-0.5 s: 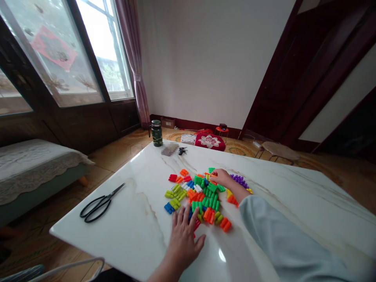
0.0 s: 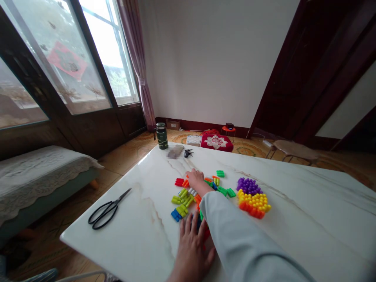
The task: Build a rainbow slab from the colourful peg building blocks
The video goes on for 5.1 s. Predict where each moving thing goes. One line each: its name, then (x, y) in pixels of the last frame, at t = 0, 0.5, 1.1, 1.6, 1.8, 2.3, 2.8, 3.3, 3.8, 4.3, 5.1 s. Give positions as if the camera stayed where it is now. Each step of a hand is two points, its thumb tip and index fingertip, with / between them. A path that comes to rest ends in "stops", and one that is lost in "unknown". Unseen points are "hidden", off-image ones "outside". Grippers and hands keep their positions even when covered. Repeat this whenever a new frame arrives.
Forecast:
orange peg block: (187, 181) (220, 199) (251, 239) (242, 217) (234, 210) (260, 231) (268, 233) (273, 219) (268, 213) (263, 215) hidden
right hand: (189, 178)/(186, 174) (217, 200)/(217, 190) (259, 246)/(246, 231) (244, 222)/(237, 212) (238, 214)/(231, 204) (269, 233)/(253, 223) (263, 234)/(266, 222) (271, 222)/(273, 213) (270, 218)/(273, 206) (271, 222)/(274, 212) (222, 225)/(220, 221)

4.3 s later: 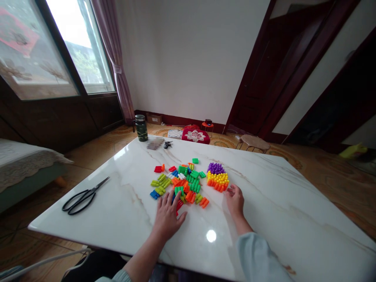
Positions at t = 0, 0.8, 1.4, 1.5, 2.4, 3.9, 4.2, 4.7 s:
orange peg block: (190, 197) (193, 195) (217, 203) (217, 203) (212, 189) (212, 186) stops
right hand: (229, 192)/(232, 185) (193, 197)/(191, 195) (221, 201)/(226, 209) (222, 200)/(225, 203) (212, 192)/(214, 186) (213, 197)/(209, 190) (214, 198)/(209, 191) (200, 196)/(199, 188)

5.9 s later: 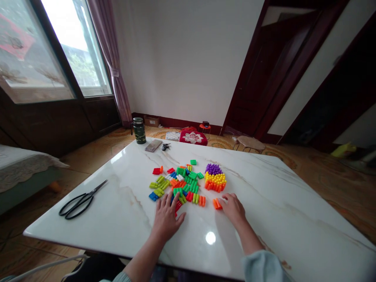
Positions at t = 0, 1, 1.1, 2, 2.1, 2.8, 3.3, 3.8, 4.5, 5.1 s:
orange peg block: (217, 204) (218, 191) (218, 190) (217, 189) (217, 188) (217, 188) hidden hidden hidden hidden
right hand: (221, 199)/(223, 198) (214, 192)/(222, 186) (215, 191)/(222, 187) (215, 193)/(216, 197) (215, 194)/(214, 197) (215, 194)/(214, 198) (188, 187)/(185, 187) (170, 171)/(168, 172) (179, 169)/(178, 166) (177, 188)/(177, 180)

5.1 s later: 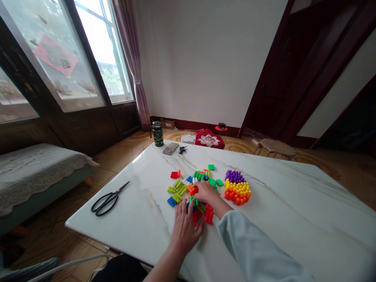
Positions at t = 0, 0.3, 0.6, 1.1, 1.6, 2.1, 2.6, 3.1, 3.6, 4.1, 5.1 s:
orange peg block: hidden hidden hidden hidden (215, 200) (220, 218) (217, 222) stops
thin orange peg piece: hidden hidden hidden hidden hidden (204, 173) (204, 173) (202, 172) (202, 172) (200, 170) (194, 174)
left hand: (199, 220)/(193, 201) (200, 221)/(193, 202) (200, 222)/(194, 203) (201, 222)/(194, 202) (200, 221)/(195, 202) (196, 215)/(195, 202) (200, 195)/(199, 184) (200, 175)/(200, 171) (199, 177)/(201, 172) stops
right hand: (195, 195)/(194, 187) (189, 193)/(195, 184) (187, 195)/(191, 183) (188, 193)/(194, 183) (209, 206)/(213, 202) (227, 237)/(225, 216) (227, 257)/(218, 232) (224, 261)/(219, 234) (225, 259)/(219, 236) (227, 256)/(220, 236) (227, 253)/(220, 236)

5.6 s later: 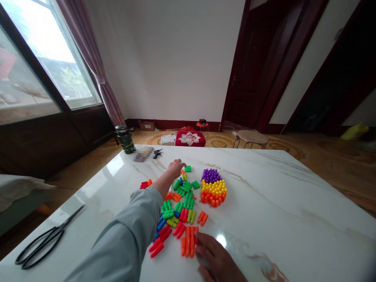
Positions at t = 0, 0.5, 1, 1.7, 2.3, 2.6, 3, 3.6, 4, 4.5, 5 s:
orange peg block: (191, 234) (191, 234) (191, 234) (191, 234) (192, 242) (182, 253) (217, 238) (228, 225) (213, 211) (209, 207) (208, 205)
orange peg block: (188, 248) (188, 248) (188, 248) (188, 248) (184, 239) (173, 252) (178, 252) (185, 251) stops
left hand: (179, 171)/(186, 168) (180, 171)/(183, 170) (164, 191)/(168, 186) (176, 243)/(168, 219) (179, 259)/(178, 233) (179, 261)/(177, 230) (170, 248)/(176, 242) (169, 242)/(170, 222) stops
right hand: (204, 268)/(195, 249) (204, 266)/(196, 252) (204, 265)/(195, 251) (203, 257)/(198, 231) (190, 246)/(195, 236) (187, 258)/(185, 247) (216, 239)/(219, 234) (230, 226)/(231, 223) (215, 213)/(216, 210) (210, 216)/(207, 215) (212, 215)/(205, 208)

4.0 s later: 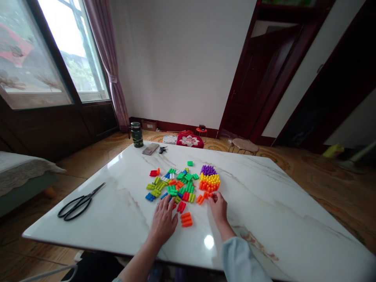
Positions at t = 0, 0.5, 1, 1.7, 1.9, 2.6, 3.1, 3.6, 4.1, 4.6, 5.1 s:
orange peg block: (186, 219) (186, 219) (186, 219) (186, 220) (186, 223) (224, 196) (221, 193) (223, 189) (221, 187) stops
right hand: (210, 196)/(211, 195) (206, 197)/(204, 198) (208, 198)/(202, 194) (185, 226)/(182, 216) (185, 228)/(184, 219) (228, 194)/(225, 194) (220, 193)/(222, 190) (220, 191)/(224, 187) (219, 190)/(222, 185) stops

